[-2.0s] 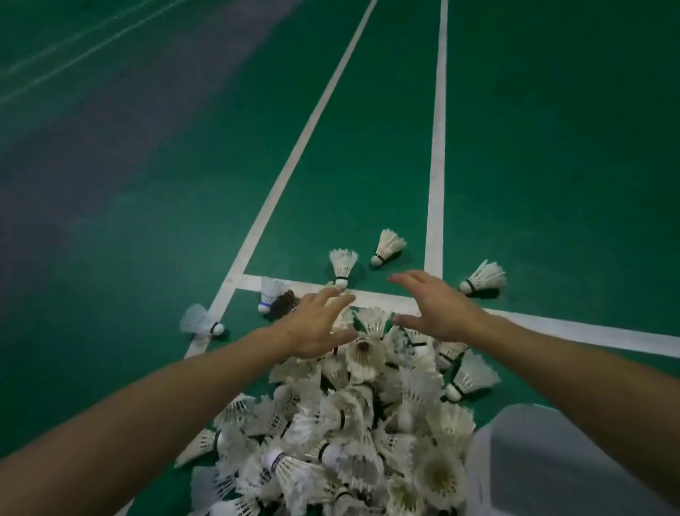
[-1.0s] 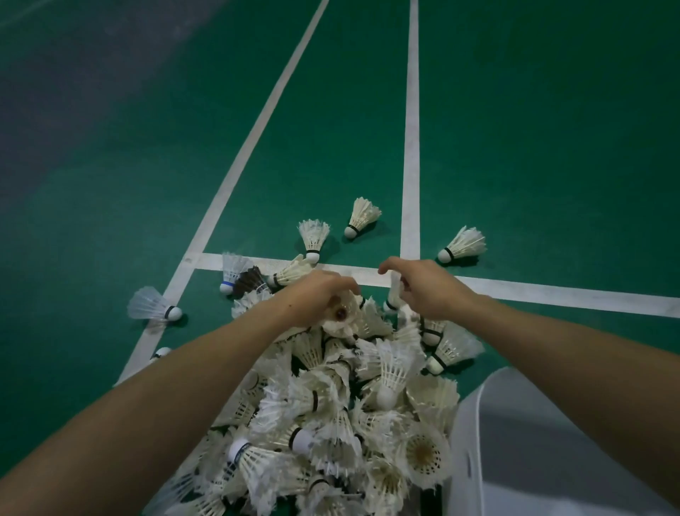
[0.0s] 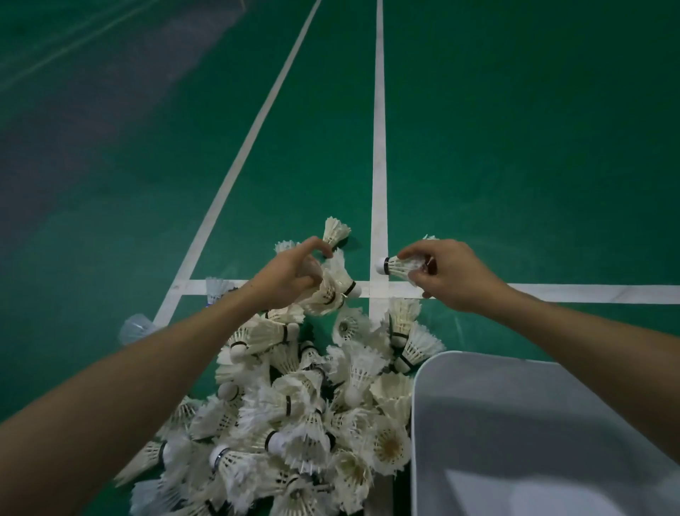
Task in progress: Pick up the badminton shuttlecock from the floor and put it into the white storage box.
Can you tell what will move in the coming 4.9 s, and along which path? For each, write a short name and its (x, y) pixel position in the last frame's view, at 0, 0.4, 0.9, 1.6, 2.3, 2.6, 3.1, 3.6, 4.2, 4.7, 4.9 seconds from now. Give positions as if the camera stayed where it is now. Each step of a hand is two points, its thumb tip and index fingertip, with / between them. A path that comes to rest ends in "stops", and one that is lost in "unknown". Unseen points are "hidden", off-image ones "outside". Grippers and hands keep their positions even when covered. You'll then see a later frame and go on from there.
white feather shuttlecock: (402, 266) (473, 282) (582, 402) (449, 422) (453, 420) (491, 462) stops
bunch of white shuttlecocks: (330, 285) (373, 314) (435, 407) (399, 361) (413, 367) (415, 364) (451, 387) (441, 372) stops
white feather shuttlecock: hidden hidden hidden hidden hidden hidden hidden (583, 428) (539, 439) (497, 425) (488, 427)
left hand: (313, 278)/(331, 259) (333, 293)/(391, 288) (390, 390)/(454, 390) (390, 372)/(405, 342) (404, 377)/(420, 344) (402, 370)/(427, 343) (428, 381)/(444, 362) (410, 378)/(442, 367) (395, 382)/(441, 341) (397, 382)/(442, 340) (401, 377)/(443, 338)
right hand: (411, 269)/(397, 254) (478, 294)/(466, 259) (575, 422)/(572, 376) (455, 447)/(450, 413) (457, 442)/(460, 397) (514, 385)/(545, 360) (476, 442)/(500, 354) (560, 446)/(566, 384) (535, 455)/(544, 413) (495, 450)/(504, 405) (490, 466)/(488, 403)

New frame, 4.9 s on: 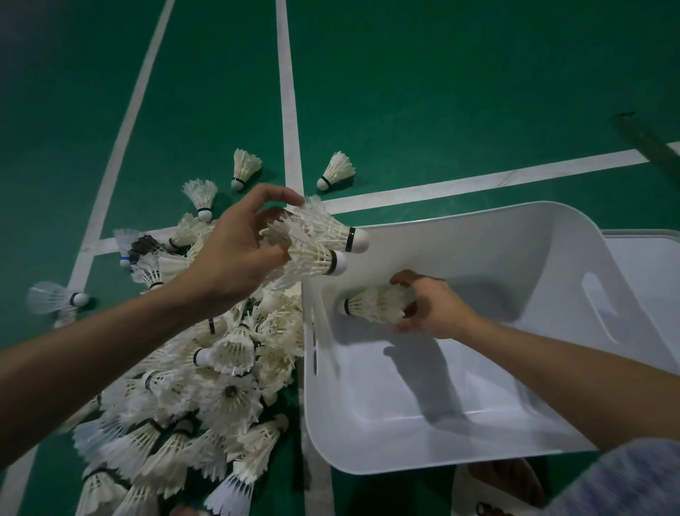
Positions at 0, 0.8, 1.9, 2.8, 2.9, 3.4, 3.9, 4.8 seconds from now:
bunch of white shuttlecocks: (312, 244) (353, 267) (370, 282) (357, 340) (354, 339) (355, 325) (371, 321) (417, 324)
white feather shuttlecock: (391, 302) (386, 301) (387, 317) (387, 317) (387, 317) (388, 298) hidden hidden
white feather shuttlecock: hidden hidden hidden (439, 293) (436, 294) (412, 293) (403, 293) (398, 286)
left hand: (284, 259)/(304, 209) (328, 271)/(348, 229) (361, 276)/(375, 239) (360, 312)/(410, 293) (350, 321)/(404, 298) (352, 317)/(396, 270) (368, 303)/(417, 268) (407, 300)/(399, 290)
right hand: (395, 332)/(393, 285) (390, 329)/(388, 291) (405, 289)/(396, 238) (428, 300)/(427, 270) (426, 300)/(433, 272) (407, 316)/(415, 281) (403, 317)/(406, 281) (420, 352)/(405, 296)

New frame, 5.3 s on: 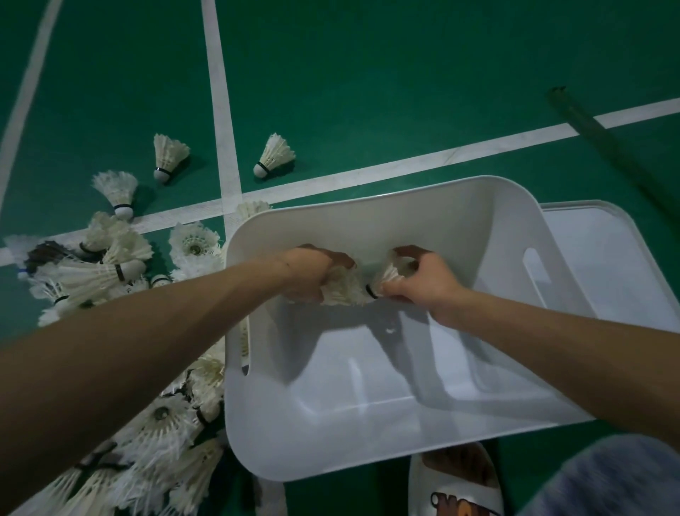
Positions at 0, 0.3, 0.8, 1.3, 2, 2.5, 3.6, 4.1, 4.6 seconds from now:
bunch of white shuttlecocks: (389, 279) (373, 276) (369, 281) (375, 278) stops
white feather shuttlecock: hidden hidden hidden hidden hidden hidden (250, 228) (252, 218) (246, 191)
bunch of white shuttlecocks: hidden hidden hidden hidden hidden hidden (201, 264) (203, 270) (185, 227)
left hand: (327, 292)/(359, 257) (328, 288)/(353, 259) (339, 282)/(359, 253) (344, 281)/(362, 262) (317, 283)/(325, 255) (230, 229)/(227, 183) (204, 225)/(215, 211) (190, 256)/(233, 240) (182, 221)/(178, 222)
right hand: (376, 292)/(387, 257) (359, 284)/(383, 265) (368, 293)/(377, 260) (373, 290)/(386, 263) (369, 286)/(386, 251) (265, 220)/(265, 163) (251, 233)/(230, 210) (257, 215)/(233, 197) (254, 190)/(233, 169)

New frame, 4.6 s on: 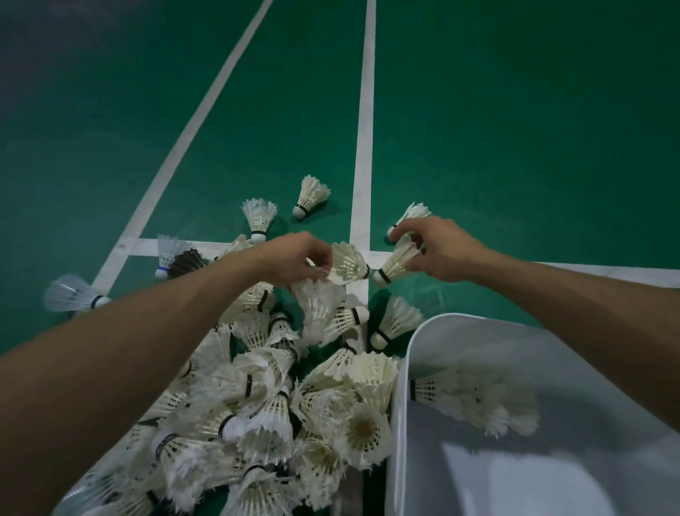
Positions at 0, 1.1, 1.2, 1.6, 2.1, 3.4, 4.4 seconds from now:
white feather shuttlecock: (396, 262) (403, 261) (419, 256) (569, 250) outside (524, 403) hidden
bunch of white shuttlecocks: (331, 284) (351, 248) (360, 243) (548, 267) (492, 510) (453, 453) (546, 491)
left hand: (324, 273)/(324, 276) (357, 246)/(349, 237) (367, 242)/(358, 233) (529, 260)/(550, 223) (510, 505)/(577, 434) (463, 448)/(517, 408) (540, 474)/(608, 445)
right hand: (406, 265)/(389, 236) (414, 269)/(400, 241) (431, 271)/(416, 237) (574, 278)/(577, 224) outside (533, 429)/(524, 377) outside/(561, 431)

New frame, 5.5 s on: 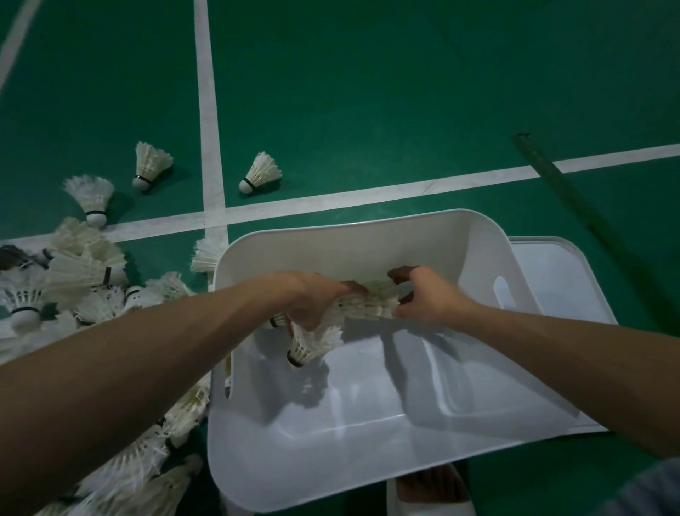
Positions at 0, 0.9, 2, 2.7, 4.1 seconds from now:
bunch of white shuttlecocks: (312, 342) (406, 307) (416, 294) (418, 286) (414, 287)
left hand: (313, 322)/(367, 286) (396, 293)/(385, 283) (334, 304)/(390, 296) (329, 309)/(392, 288) (317, 314)/(400, 292)
right hand: (391, 309)/(387, 269) (400, 336)/(383, 278) (412, 287)/(427, 269) (414, 283)/(419, 249) (418, 300)/(418, 270)

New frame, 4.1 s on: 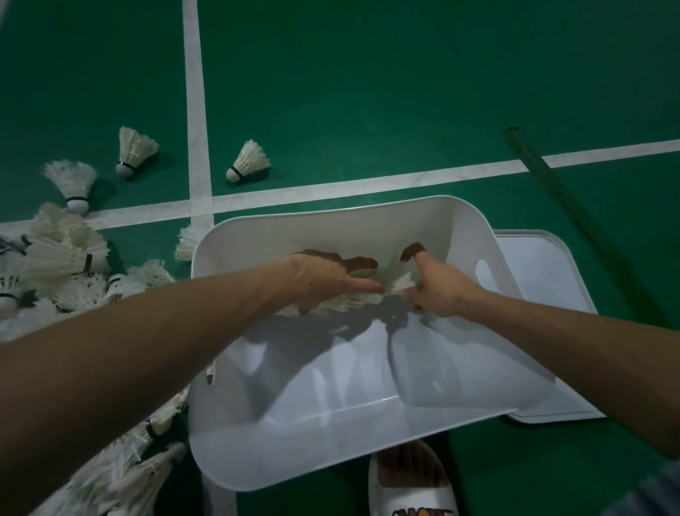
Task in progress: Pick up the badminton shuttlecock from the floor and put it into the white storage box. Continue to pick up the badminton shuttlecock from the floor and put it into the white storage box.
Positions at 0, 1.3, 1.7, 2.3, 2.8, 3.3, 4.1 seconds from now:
bunch of white shuttlecocks: (399, 277) (383, 283) (379, 288) (377, 282) (386, 282) (388, 290) (388, 290)
white feather shuttlecock: (249, 161) (249, 161) (249, 161) (249, 161) (249, 161) (249, 161) (226, 158)
left hand: (303, 303)/(386, 281) (302, 312)/(369, 292) (321, 294)/(376, 289) (323, 290)/(368, 281) (313, 288)/(365, 274) (290, 224)/(296, 200) (220, 242)/(219, 210)
right hand: (403, 290)/(405, 260) (378, 301)/(394, 258) (381, 309)/(379, 266) (385, 297)/(383, 273) (385, 304)/(380, 247) (328, 238)/(337, 209) (229, 188)/(231, 167)

